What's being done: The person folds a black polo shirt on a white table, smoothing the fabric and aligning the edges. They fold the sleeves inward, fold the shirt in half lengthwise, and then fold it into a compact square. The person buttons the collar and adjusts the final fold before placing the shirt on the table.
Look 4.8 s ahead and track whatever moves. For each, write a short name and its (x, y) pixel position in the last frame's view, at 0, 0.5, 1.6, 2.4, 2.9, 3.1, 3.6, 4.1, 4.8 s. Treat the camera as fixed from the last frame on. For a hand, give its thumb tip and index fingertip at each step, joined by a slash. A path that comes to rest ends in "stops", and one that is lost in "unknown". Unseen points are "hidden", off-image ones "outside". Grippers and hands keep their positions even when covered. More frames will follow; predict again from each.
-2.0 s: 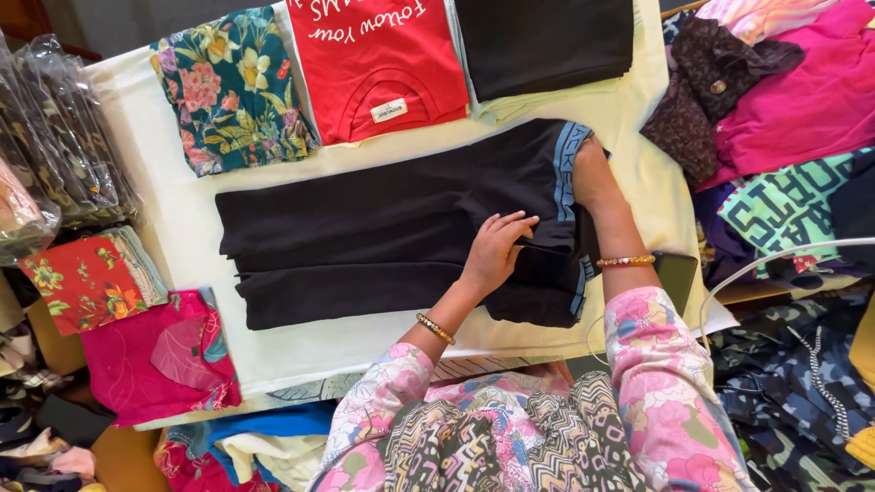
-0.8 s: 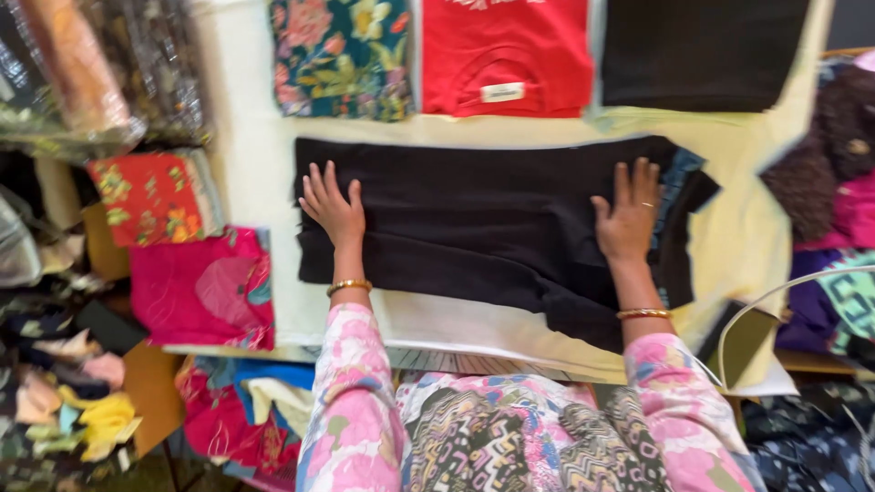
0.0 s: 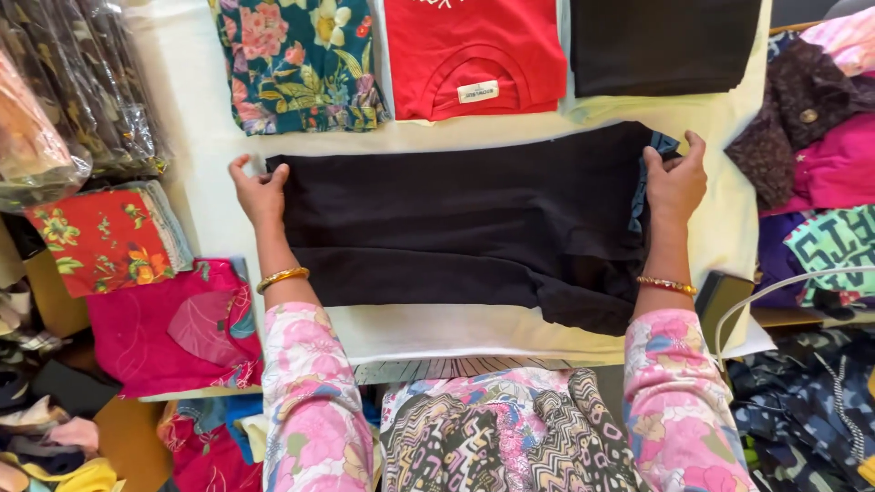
black pants with blue lettered waistband: (472, 225) (468, 229) (467, 228) (474, 221) (484, 219) (479, 220) (492, 223) (488, 221) (491, 228)
left hand: (287, 168)/(251, 158) (280, 171)/(245, 147) (393, 204)/(386, 172) (561, 198)/(553, 186) (481, 253)/(468, 220) (393, 271)/(378, 252) (323, 274)/(291, 244) (318, 282)/(292, 276) (306, 283)/(269, 278)
right hand: (651, 152)/(691, 134) (657, 147)/(684, 118) (599, 200)/(604, 170) (647, 271)/(653, 262) (658, 265)/(664, 263) (650, 275)/(658, 271) (640, 303)/(657, 282) (634, 315)/(662, 281) (684, 308)/(676, 289)

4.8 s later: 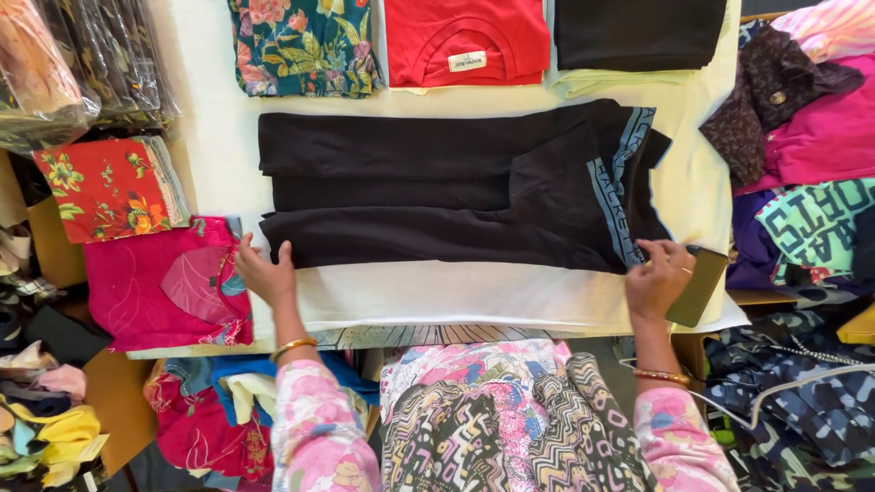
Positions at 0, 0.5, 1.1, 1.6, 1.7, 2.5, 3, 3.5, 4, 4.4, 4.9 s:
black pants with blue lettered waistband: (462, 189) (462, 186) (467, 187) (465, 192) (464, 187) (481, 180) (482, 179) (477, 175) (466, 184) stops
left hand: (287, 244)/(251, 236) (434, 245)/(427, 211) (327, 226)/(316, 214) (316, 224)/(308, 213) (316, 222)/(307, 209) (282, 234)/(269, 246) (264, 248)/(252, 246) (268, 253)/(250, 255) (289, 252)/(272, 251) (282, 255)/(277, 252) (290, 256)/(277, 257)
right hand: (647, 265)/(638, 247) (549, 223)/(567, 187) (592, 186)/(604, 183) (604, 193)/(612, 193) (608, 194)/(617, 194) (629, 239)/(639, 242) (604, 248)/(620, 249) (602, 252)/(617, 249) (607, 267)/(624, 245) (604, 263)/(619, 249) (604, 260)/(615, 247)

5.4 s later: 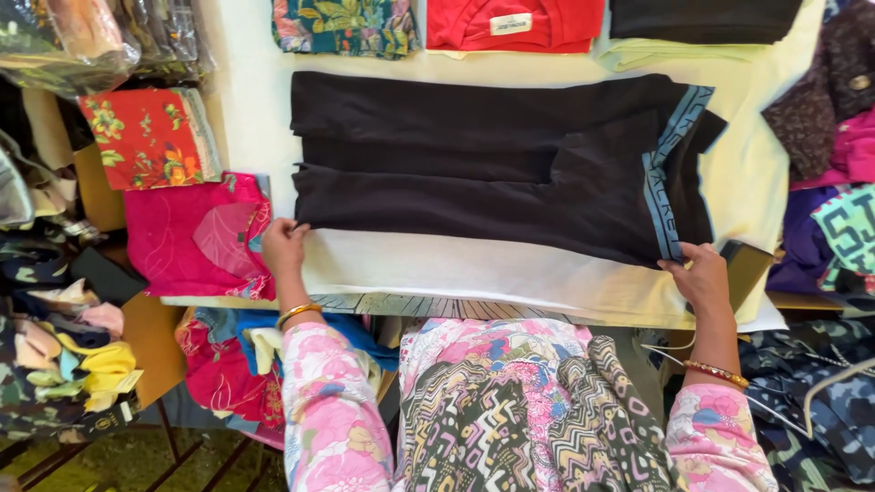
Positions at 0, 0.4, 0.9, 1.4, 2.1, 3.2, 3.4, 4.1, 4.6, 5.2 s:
black pants with blue lettered waistband: (503, 164) (504, 162) (504, 164) (499, 166) (501, 167) (510, 155) (515, 155) (511, 167) (523, 165) (519, 163)
left hand: (310, 225)/(298, 228) (325, 207)/(309, 189) (601, 294)/(628, 262) (549, 213)/(545, 210) (588, 182)/(588, 163) (576, 195)/(589, 163) (563, 187)/(582, 171) (642, 202)/(653, 192) (641, 194)/(636, 175) (630, 188)/(631, 177)
right hand: (659, 263)/(669, 246) (674, 253)/(675, 232) (651, 146)/(655, 112) (648, 263)/(637, 255) (601, 240)/(609, 217) (665, 183)/(669, 172) (671, 180)/(671, 173) (669, 209)/(685, 191) (664, 193)/(684, 170) (681, 228)/(694, 206)

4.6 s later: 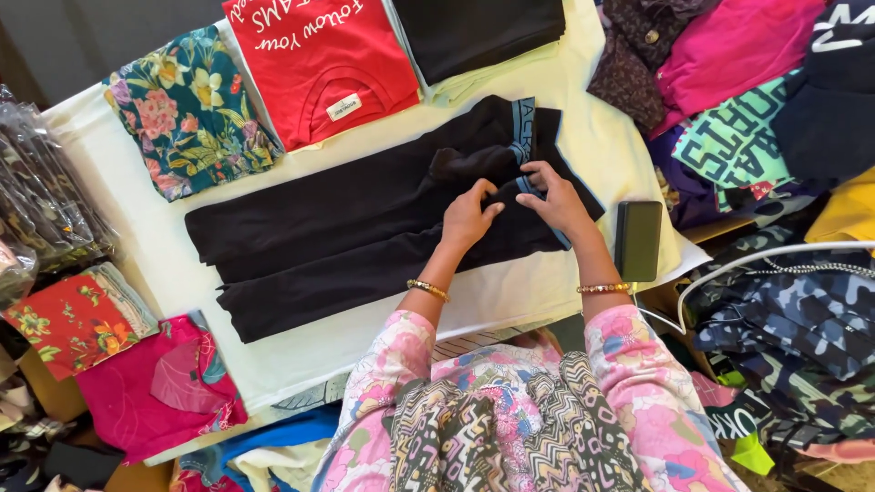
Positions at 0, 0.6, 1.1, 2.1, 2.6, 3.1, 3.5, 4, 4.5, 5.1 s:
left hand: (502, 205)/(491, 192) (493, 203)/(489, 194) (403, 256)/(374, 229) (468, 204)/(452, 168) (461, 222)/(453, 207) (445, 183)/(435, 167) (470, 197)/(455, 161) (465, 197)/(448, 161) (273, 259)/(238, 247) (220, 254)/(213, 268)
right hand: (520, 198)/(527, 173) (550, 220)/(551, 198) (487, 225)/(491, 189) (514, 181)/(516, 139) (517, 202)/(516, 176) (512, 178)/(511, 152) (487, 174)/(495, 133) (483, 173)/(493, 131) (484, 179)/(494, 137) (489, 171)/(499, 139)

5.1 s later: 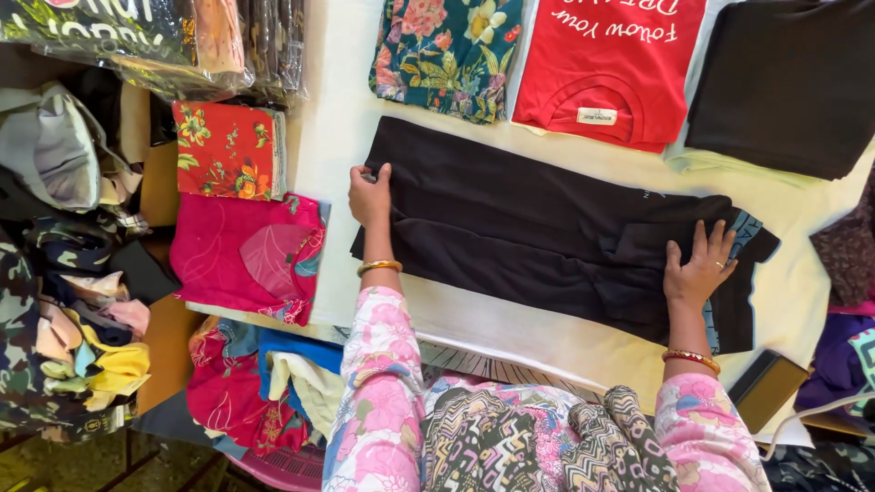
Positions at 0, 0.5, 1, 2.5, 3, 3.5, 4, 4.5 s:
black pants with blue lettered waistband: (554, 232) (558, 237) (563, 239) (563, 235) (566, 239) (560, 232) (562, 238) (580, 246)
left hand: (384, 162)/(366, 169) (375, 174)/(364, 183) (388, 196)/(363, 177) (382, 184)/(389, 179) (380, 201)/(386, 194) (464, 214)/(459, 177) (392, 196)/(366, 191) (436, 219)/(434, 201)

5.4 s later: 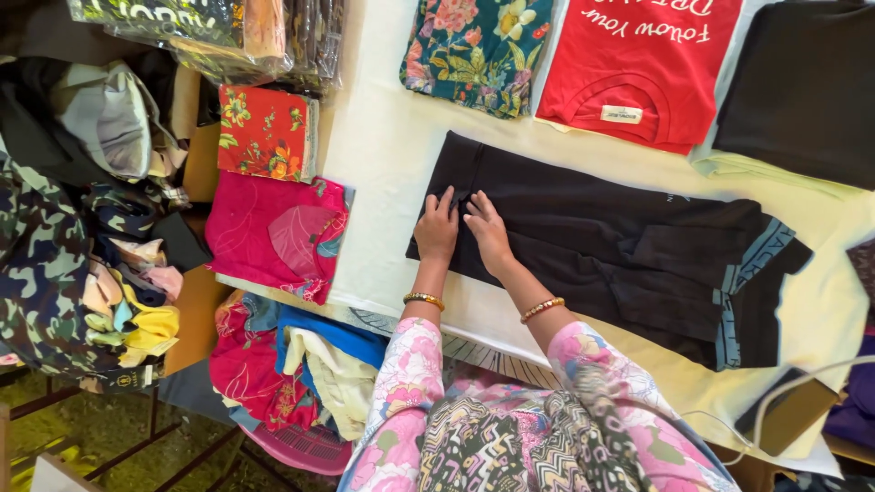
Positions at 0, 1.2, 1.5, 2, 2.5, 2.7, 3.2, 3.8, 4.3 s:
black pants with blue lettered waistband: (595, 249) (609, 248) (610, 249) (609, 251) (618, 250) (620, 251) (698, 266) stops
left hand: (455, 206)/(450, 187) (506, 222)/(504, 200) (509, 222)/(507, 200) (488, 219)/(492, 201) (468, 211)/(449, 177) (482, 225)/(473, 196) (694, 288)/(707, 264) (731, 220)/(714, 190) (737, 205)/(706, 187)
right hand: (467, 215)/(476, 190) (513, 219)/(514, 201) (514, 219)/(516, 198) (517, 224)/(528, 203) (499, 245)/(499, 209) (512, 254)/(515, 229) (674, 310)/(706, 283) (670, 311)/(682, 301) (691, 324)/(704, 315)

